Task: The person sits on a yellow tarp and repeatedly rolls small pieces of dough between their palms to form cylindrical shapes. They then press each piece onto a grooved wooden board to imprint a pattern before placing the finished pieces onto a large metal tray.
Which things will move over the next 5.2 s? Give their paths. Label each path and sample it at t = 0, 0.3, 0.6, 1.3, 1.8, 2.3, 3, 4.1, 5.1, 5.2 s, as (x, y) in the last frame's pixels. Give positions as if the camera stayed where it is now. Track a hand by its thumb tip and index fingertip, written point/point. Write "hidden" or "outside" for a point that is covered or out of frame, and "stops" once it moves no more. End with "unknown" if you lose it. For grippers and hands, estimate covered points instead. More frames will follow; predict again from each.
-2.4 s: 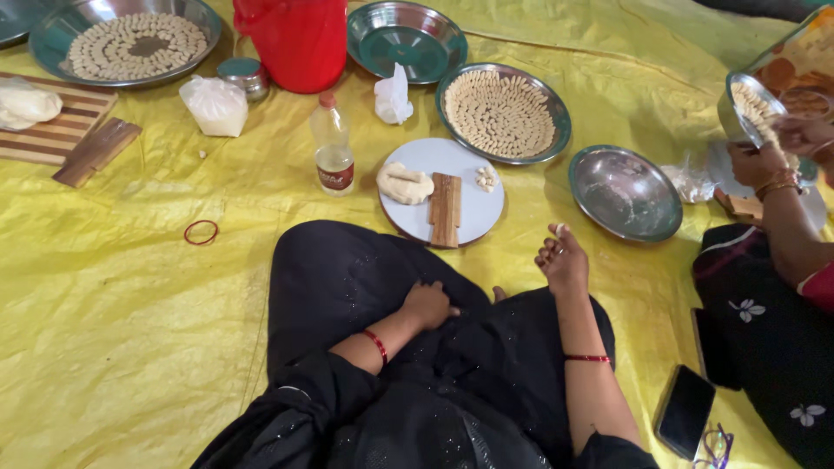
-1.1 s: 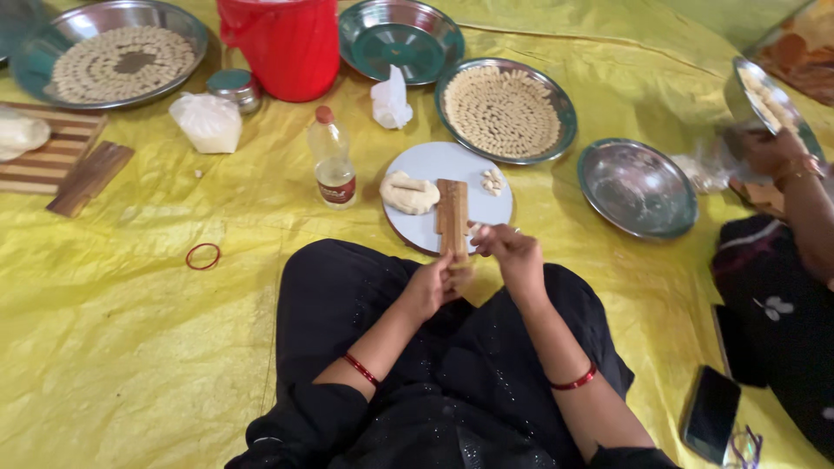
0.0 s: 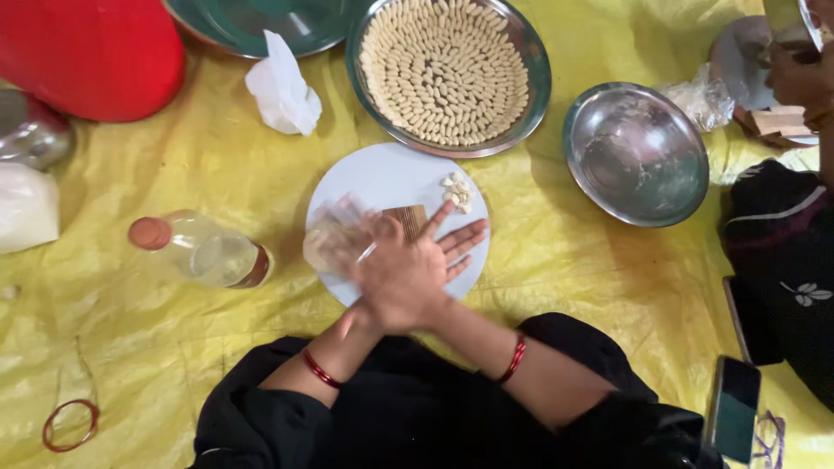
small dough piece: hidden hidden hidden hidden hidden hidden hidden (416, 234) (407, 203) (407, 203)
left hand: (394, 216)/(449, 192) (385, 217)/(451, 202) (387, 206)/(427, 234) (382, 206)/(437, 195) (382, 221)/(449, 193) (394, 219)/(444, 214) (367, 187)/(415, 179) (423, 296)/(430, 298) (417, 291)/(420, 292) (415, 292)/(418, 291)
right hand: (347, 297)/(334, 229) (344, 301)/(345, 205) (362, 295)/(348, 234) (352, 301)/(354, 224) (343, 337)/(329, 245) (347, 316)/(330, 240) (411, 247)/(416, 234) (411, 234)/(416, 202) (467, 184)/(464, 172) (455, 190)/(446, 178)

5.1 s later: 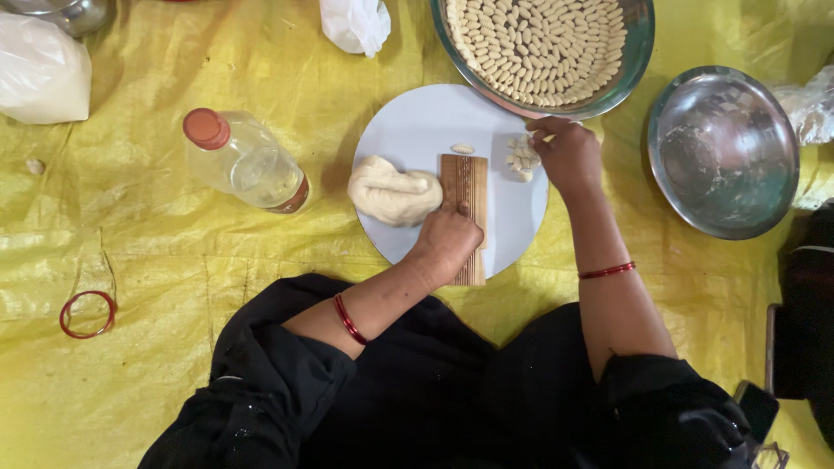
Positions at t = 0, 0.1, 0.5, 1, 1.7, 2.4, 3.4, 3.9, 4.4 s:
small dough piece: (463, 149) (463, 149) (470, 126) (477, 111) stops
small dough piece: hidden hidden hidden hidden (461, 126) (458, 151) hidden hidden hidden
left hand: (456, 245)/(458, 246) (452, 246)/(456, 245) (455, 248)/(458, 246) (490, 235)/(476, 226) (412, 123)/(431, 110) (390, 109)/(415, 96) (423, 142)/(466, 119) (400, 155)/(470, 112) (414, 166)/(477, 162)
right hand: (533, 140)/(532, 125) (520, 144)/(513, 128) (507, 134)/(491, 125) (526, 143)/(525, 129) (501, 131)/(496, 123) (462, 144)/(452, 137) (411, 204)/(418, 132) (351, 263)/(349, 156) (371, 242)/(371, 160)

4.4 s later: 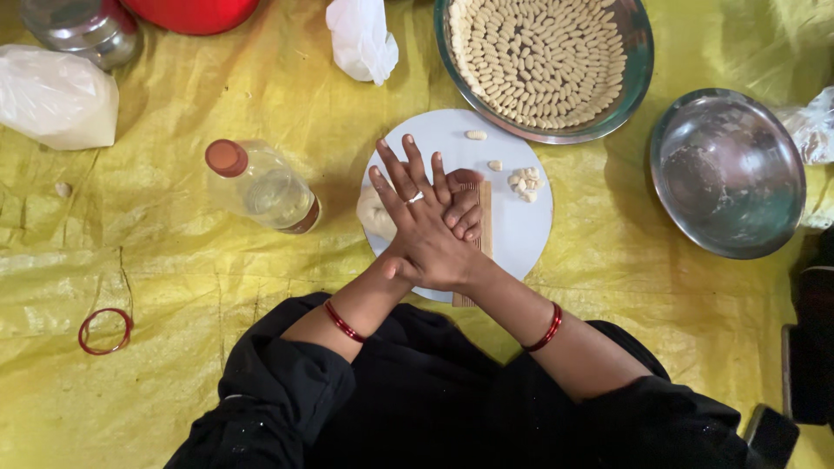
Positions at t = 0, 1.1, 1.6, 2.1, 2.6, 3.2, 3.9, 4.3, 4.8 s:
small dough piece: hidden (492, 188) (472, 211) (471, 187) (476, 151) stops
small dough piece: (495, 165) (495, 165) (495, 165) (495, 165) (495, 165) hidden hidden hidden (444, 228)
left hand: (414, 185)/(474, 181) (472, 257)/(471, 260) (473, 280)/(476, 284) (462, 284)/(470, 282) (463, 275)/(466, 281) (437, 163)/(483, 153) (428, 167)/(480, 139) (400, 165)/(475, 145) (409, 166)/(490, 170)
right hand: (373, 256)/(374, 180) (488, 197)/(496, 183) (468, 221)/(475, 181) (467, 177)/(480, 162) (503, 162)/(511, 146) (430, 205)/(436, 150) (400, 237)/(402, 151) (392, 247)/(398, 158) (464, 200)/(421, 135)

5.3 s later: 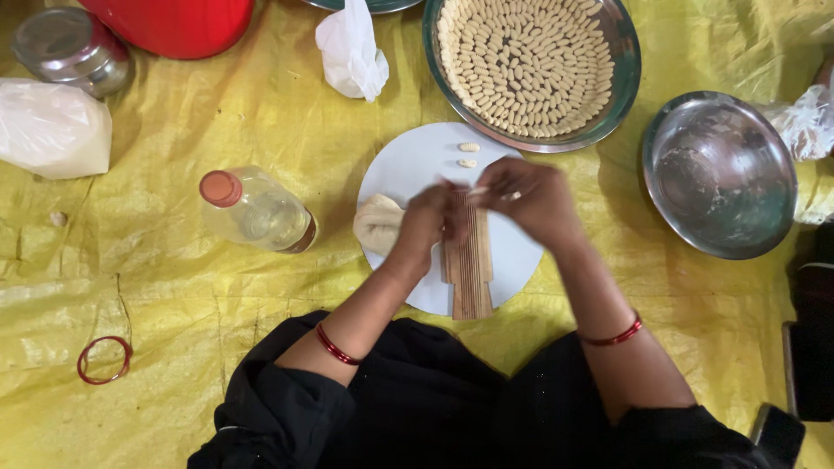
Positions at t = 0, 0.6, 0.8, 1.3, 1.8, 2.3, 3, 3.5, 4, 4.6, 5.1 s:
small dough piece: (477, 193) (467, 222) (469, 222) (473, 197) (468, 182) stops
small dough piece: hidden hidden hidden hidden hidden (530, 188) (531, 195) (533, 192) hidden hidden (433, 240)
left hand: (452, 174)/(471, 184) (459, 285)/(457, 290) (460, 280)/(461, 289) (465, 283)/(461, 298) (496, 276)/(467, 280) (470, 191)/(478, 215) (460, 185)/(476, 202) (454, 183)/(473, 194) (420, 191)/(466, 170) (416, 189)/(483, 169) (397, 170)/(461, 172)
right hand: (473, 200)/(479, 186) (465, 233)/(470, 198) (465, 222)/(472, 193) (470, 211)/(473, 187) (521, 207)/(521, 184) (531, 193)/(536, 180) (536, 197)/(534, 185) (532, 193)/(534, 184) (400, 260)/(393, 181) (373, 287)/(375, 190) (467, 174)/(413, 161)

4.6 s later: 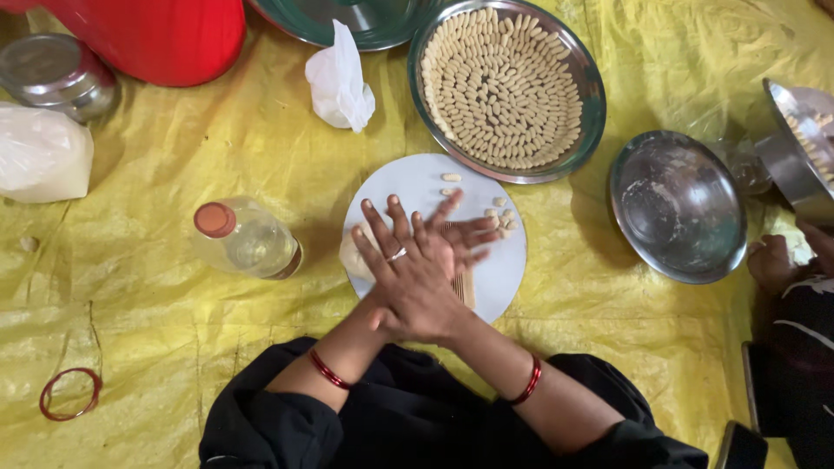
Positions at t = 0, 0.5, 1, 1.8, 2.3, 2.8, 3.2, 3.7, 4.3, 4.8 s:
small dough piece: hidden (418, 260) (440, 217) (450, 244) (450, 237) (483, 193) stops
left hand: (400, 213)/(463, 195) (380, 195)/(442, 197) (422, 196)/(450, 195) (449, 304)/(450, 323) (449, 325)/(438, 331) (481, 303)/(452, 316) (419, 202)/(446, 206) (406, 210)/(462, 196) (413, 238)/(476, 228) (381, 199)/(462, 192)
right hand: (359, 310)/(361, 214) (449, 199)/(397, 187) (450, 236)/(454, 222) (447, 242)/(454, 217) (454, 243)/(454, 228) (504, 217)/(495, 198) (485, 211)/(486, 200) (396, 255)/(387, 189) (373, 311)/(362, 222) (420, 252)/(412, 219)

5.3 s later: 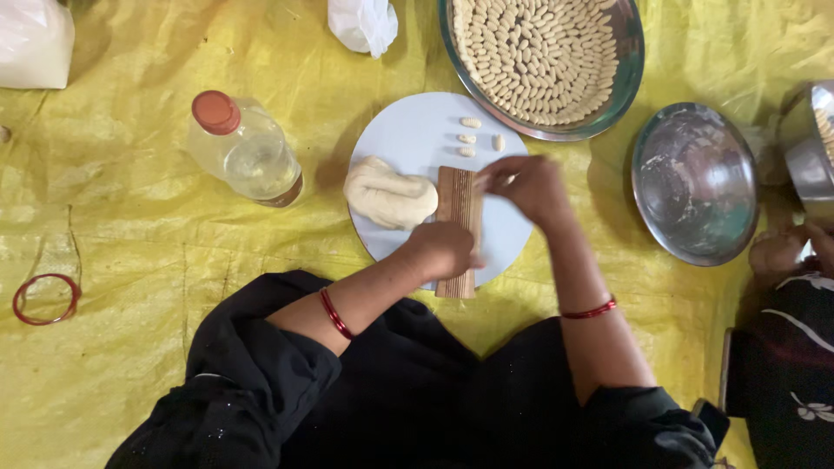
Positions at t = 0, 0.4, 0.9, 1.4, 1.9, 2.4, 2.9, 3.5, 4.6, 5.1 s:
small dough piece: (481, 182) (462, 197) (464, 183) (480, 149) stops
left hand: (479, 262)/(457, 257) (451, 255)/(444, 264) (449, 262)/(442, 267) (455, 249)/(447, 259) (463, 286)/(443, 277) (458, 336)/(439, 308) (475, 362)/(446, 335) (482, 365)/(441, 347) (466, 376)/(442, 367) (502, 403)/(501, 382)
right hand: (478, 188)/(481, 173) (460, 209)/(472, 172) (461, 178)/(473, 165) (485, 158)/(498, 130) (642, 353)/(635, 345) (643, 425)/(602, 415) outside/(657, 450) outside (773, 251)/(755, 239) (794, 282)/(779, 267)

